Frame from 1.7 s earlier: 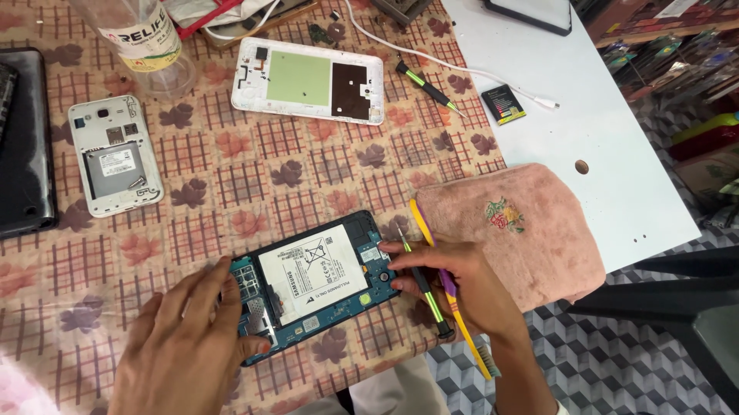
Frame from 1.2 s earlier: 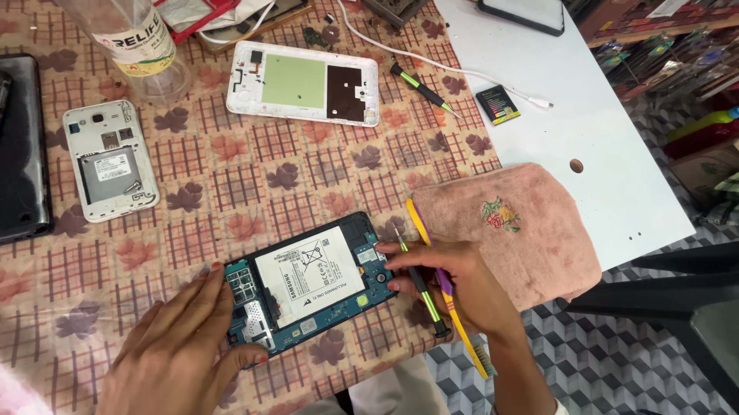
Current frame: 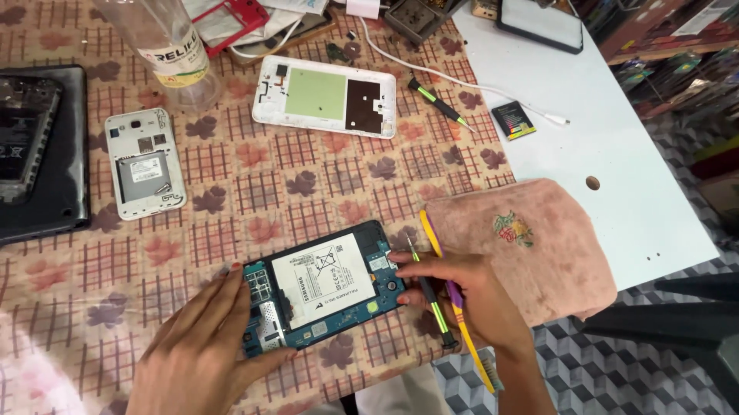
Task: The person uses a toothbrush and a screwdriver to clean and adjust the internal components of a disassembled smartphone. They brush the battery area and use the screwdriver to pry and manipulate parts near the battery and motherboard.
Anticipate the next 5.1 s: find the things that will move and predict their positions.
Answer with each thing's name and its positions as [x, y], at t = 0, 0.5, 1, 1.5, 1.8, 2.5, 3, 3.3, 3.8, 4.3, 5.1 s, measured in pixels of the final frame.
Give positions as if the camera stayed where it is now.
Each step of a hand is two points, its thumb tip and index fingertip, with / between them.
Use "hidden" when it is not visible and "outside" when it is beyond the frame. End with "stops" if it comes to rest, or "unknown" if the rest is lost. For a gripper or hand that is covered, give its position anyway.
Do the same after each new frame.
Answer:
opened teal tablet with white Samsung battery: [321, 288] [321, 288] [321, 288] [321, 288] [321, 288] [287, 331] [273, 236] [280, 237] [285, 236] [285, 241] [296, 256]
yellow and purple toothbrush: [457, 301] [454, 300] [471, 293] [502, 286] [508, 282] [507, 274] [515, 277] [522, 252] [381, 168] [374, 177] [374, 177]
black and green precision screwdriver: [432, 300] [430, 301] [465, 274] [493, 254] [499, 251] [499, 246] [506, 249] [512, 227] [368, 166] [375, 163] [375, 163]
left hand: [282, 361]/[236, 295] [284, 333]/[241, 291] [372, 351]/[308, 271] [391, 385]/[329, 256] outside/[332, 291] outside/[333, 333] [319, 242]/[290, 247] [321, 247]/[314, 253] [332, 267]/[327, 259] [319, 287]/[256, 275] [191, 323]/[180, 311]
right hand: [411, 295]/[400, 271] [406, 299]/[398, 273] [419, 269]/[408, 250] [483, 260]/[454, 217] [489, 257]/[468, 218] [496, 251]/[462, 228] [505, 248]/[470, 231] [501, 218]/[479, 245] [360, 198]/[375, 150] [332, 256]/[331, 236] [331, 259]/[339, 241]

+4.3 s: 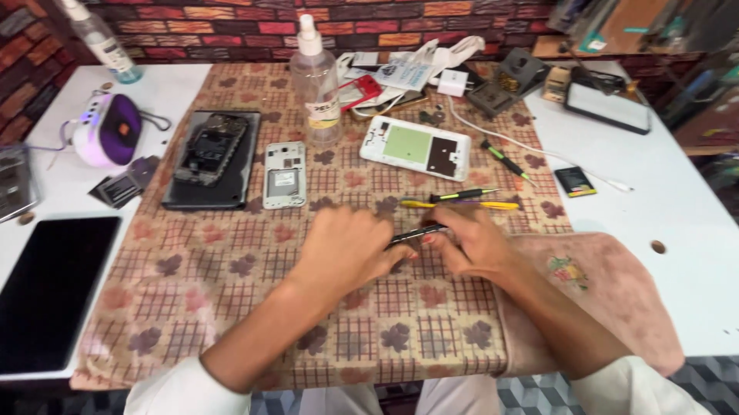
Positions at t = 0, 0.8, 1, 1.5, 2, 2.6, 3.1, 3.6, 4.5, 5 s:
opened teal tablet with white Samsung battery: [381, 242] [387, 256] [387, 257] [388, 261] [400, 260] [395, 264] [383, 274] [388, 273] [386, 273] [371, 274]
left hand: [410, 256]/[367, 240] [319, 267]/[315, 255] [317, 267]/[308, 247] [307, 261]/[305, 252] [327, 272]/[311, 255] [324, 268]/[311, 257] [319, 268]/[312, 263] [323, 270]/[311, 267] [322, 271]/[310, 265] [323, 268]/[315, 250]
right hand: [422, 240]/[423, 227] [421, 241]/[429, 229] [419, 243]/[428, 229] [417, 245]/[429, 234] [414, 247]/[428, 232] [413, 254]/[429, 238] [415, 263]/[432, 257] [414, 264]/[427, 254] [414, 266]/[430, 257] [402, 270]/[412, 242]

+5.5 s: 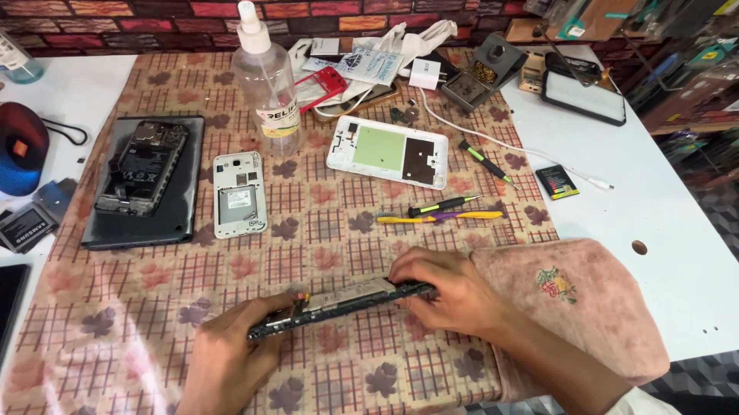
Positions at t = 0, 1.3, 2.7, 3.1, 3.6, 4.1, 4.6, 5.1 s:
opened teal tablet with white Samsung battery: [343, 304] [342, 305] [349, 293] [350, 293] [341, 294] [334, 294] [326, 281] [329, 280]
left hand: [280, 324]/[289, 293] [239, 327]/[234, 332] [273, 328]/[249, 285] [278, 323]/[257, 286] [270, 321]/[248, 289] [255, 303]/[241, 265] [257, 299]/[236, 260] [282, 310]/[244, 256]
right hand: [408, 296]/[399, 280] [404, 281]/[412, 275] [406, 278]/[416, 259] [400, 282]/[416, 269] [396, 288]/[406, 270] [391, 296]/[417, 230] [399, 260]/[388, 260] [401, 259]/[393, 265]

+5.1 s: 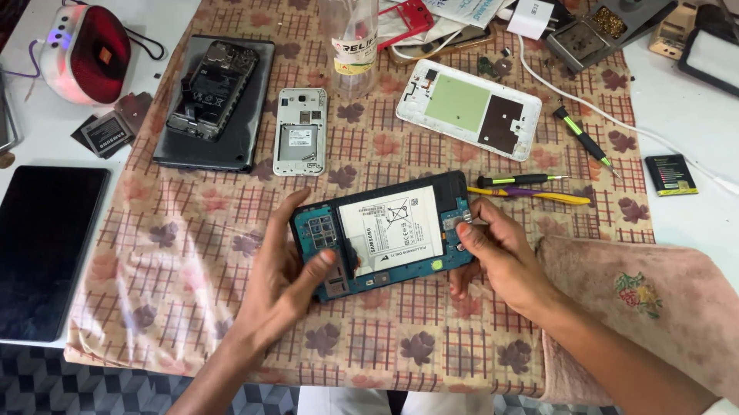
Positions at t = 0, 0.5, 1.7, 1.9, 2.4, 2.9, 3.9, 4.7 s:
opened teal tablet with white Samsung battery: [383, 234] [392, 241] [373, 231] [374, 232] [389, 236] [398, 228] [393, 230] [404, 223]
left hand: [332, 254]/[302, 194] [349, 272]/[301, 192] [324, 248]/[277, 193] [323, 246]/[281, 197] [363, 312]/[286, 203] [342, 288]/[301, 303] [339, 284]/[302, 287] [329, 283]/[325, 279]
right hand: [464, 227]/[453, 231] [462, 228]/[441, 215] [449, 263]/[434, 206] [450, 262]/[434, 207] [481, 244]/[444, 204] [496, 234]/[461, 199] [488, 218]/[450, 205] [496, 224]/[470, 217]

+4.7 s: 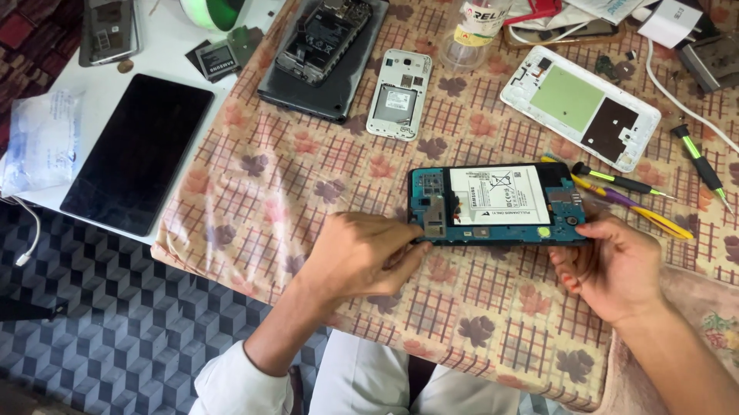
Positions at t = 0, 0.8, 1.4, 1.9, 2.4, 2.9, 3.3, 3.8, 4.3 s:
opened teal tablet with white Samsung battery: [497, 204] [492, 215] [494, 218] [490, 214] [486, 226] [485, 224] [483, 220] [494, 216] [497, 220]
left hand: [418, 245]/[414, 240] [405, 250]/[413, 239] [403, 248]/[410, 240] [406, 250]/[417, 232] [389, 245]/[417, 196] [397, 252]/[433, 182] [406, 249]/[421, 196] [410, 239]/[429, 193] [413, 239]/[430, 194]
right hand: [591, 227]/[559, 215] [585, 250]/[565, 173] [585, 252]/[566, 174] [581, 249]/[558, 170] [583, 257]/[544, 184] [582, 251]/[545, 182] [579, 254]/[543, 181] [590, 251]/[548, 182] [588, 254]/[548, 184]

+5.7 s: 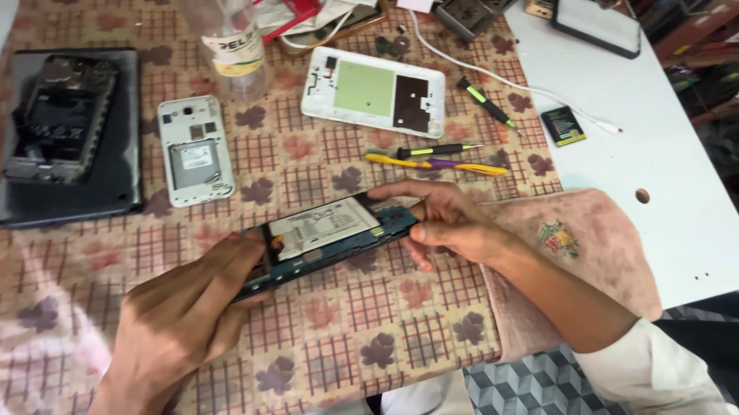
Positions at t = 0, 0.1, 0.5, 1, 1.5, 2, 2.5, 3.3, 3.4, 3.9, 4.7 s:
opened teal tablet with white Samsung battery: [323, 240] [320, 243] [333, 235] [340, 235] [338, 240] [320, 262] [313, 269] [322, 269] stops
yellow and purple toothbrush: [438, 164] [438, 164] [438, 164] [438, 164] [438, 164] [438, 164] [438, 164] [417, 172] [399, 206] [394, 199] [391, 196]
left hand: [255, 287]/[247, 246] [253, 284]/[250, 251] [264, 283]/[243, 265] [268, 296]/[245, 288] [261, 297]/[238, 308] [302, 338]/[259, 297] [300, 317]/[274, 273] [301, 329]/[289, 251] [317, 337]/[306, 252] [363, 225]/[363, 219] [372, 227]/[356, 223]
right hand: [413, 234]/[374, 196] [413, 239]/[378, 202] [404, 225]/[392, 199] [410, 218]/[407, 193] [410, 216]/[405, 192] [401, 262]/[392, 242] [392, 244]/[389, 233] [424, 186]/[422, 186] [402, 214]/[408, 211] [388, 235]/[399, 225] [393, 242]/[393, 225]

